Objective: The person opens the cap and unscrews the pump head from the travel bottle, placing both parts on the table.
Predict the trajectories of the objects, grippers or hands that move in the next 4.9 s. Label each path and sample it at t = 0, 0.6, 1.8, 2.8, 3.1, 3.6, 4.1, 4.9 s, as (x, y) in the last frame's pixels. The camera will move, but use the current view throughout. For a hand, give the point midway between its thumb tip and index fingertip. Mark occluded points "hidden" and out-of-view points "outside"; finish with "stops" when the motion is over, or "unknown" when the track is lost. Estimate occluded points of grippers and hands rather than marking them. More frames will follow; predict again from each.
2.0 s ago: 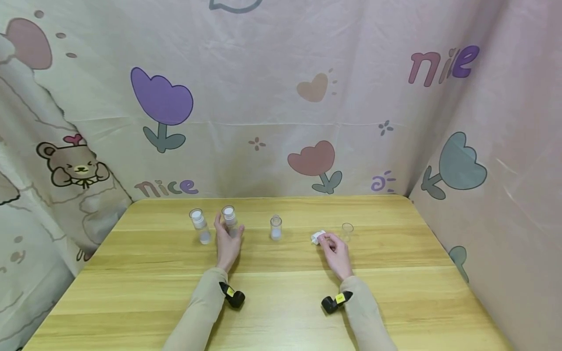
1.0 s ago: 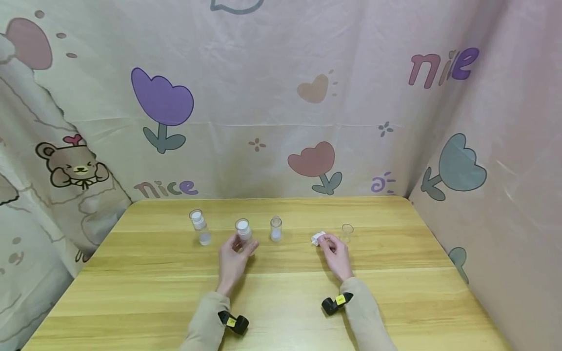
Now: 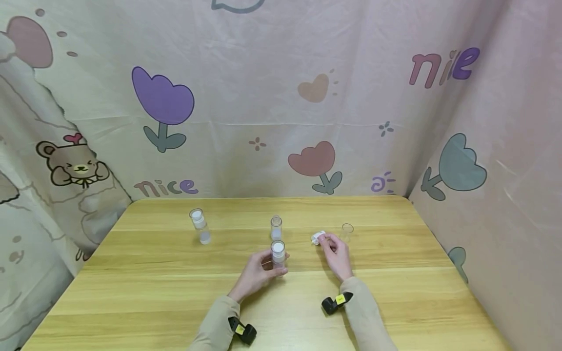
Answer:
clear plastic cap: (278, 249) (278, 249) (278, 250) (278, 250) (278, 250) (279, 248) (287, 240) (313, 232)
right hand: (315, 240) (304, 237) (269, 254) (269, 255) (269, 254) (271, 252) (277, 245) (304, 235)

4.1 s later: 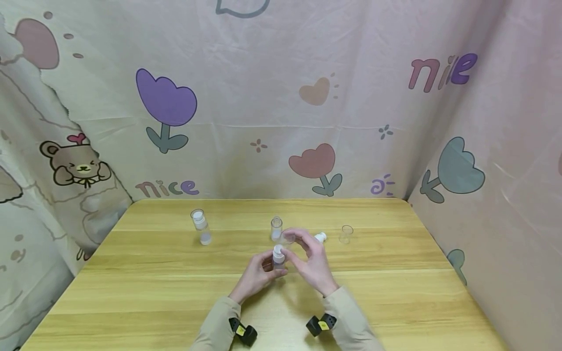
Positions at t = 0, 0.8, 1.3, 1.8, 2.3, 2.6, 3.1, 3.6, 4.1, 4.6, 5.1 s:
clear plastic cap: (288, 240) (314, 232) (347, 230) (356, 241) (355, 247) (354, 248) stops
right hand: (278, 246) (305, 236) (339, 234) (351, 245) (349, 252) (348, 254) (349, 255) (347, 255) (350, 245) (299, 243) (268, 256)

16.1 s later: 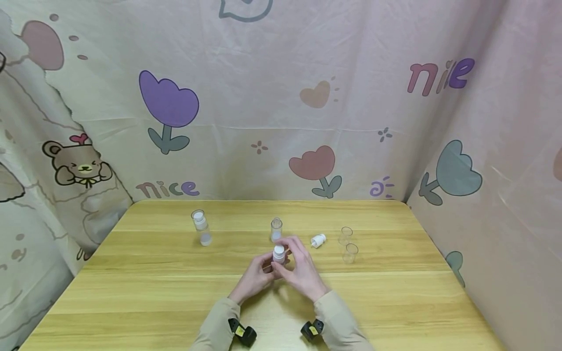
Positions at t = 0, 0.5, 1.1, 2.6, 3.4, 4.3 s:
white pump head: (278, 253) (279, 253) (279, 254) (284, 247) (304, 250) (314, 255)
right hand: (268, 256) (268, 256) (268, 256) (279, 249) (300, 251) (308, 257)

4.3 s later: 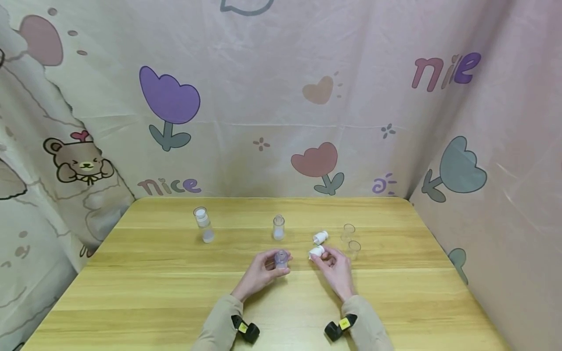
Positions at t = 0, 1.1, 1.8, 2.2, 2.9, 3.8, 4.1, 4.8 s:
clear travel bottle body: (282, 260) (281, 260) (281, 252) (279, 246) stops
left hand: (283, 266) (283, 265) (278, 255) (277, 248) (277, 244) (259, 233) (215, 217) (195, 222)

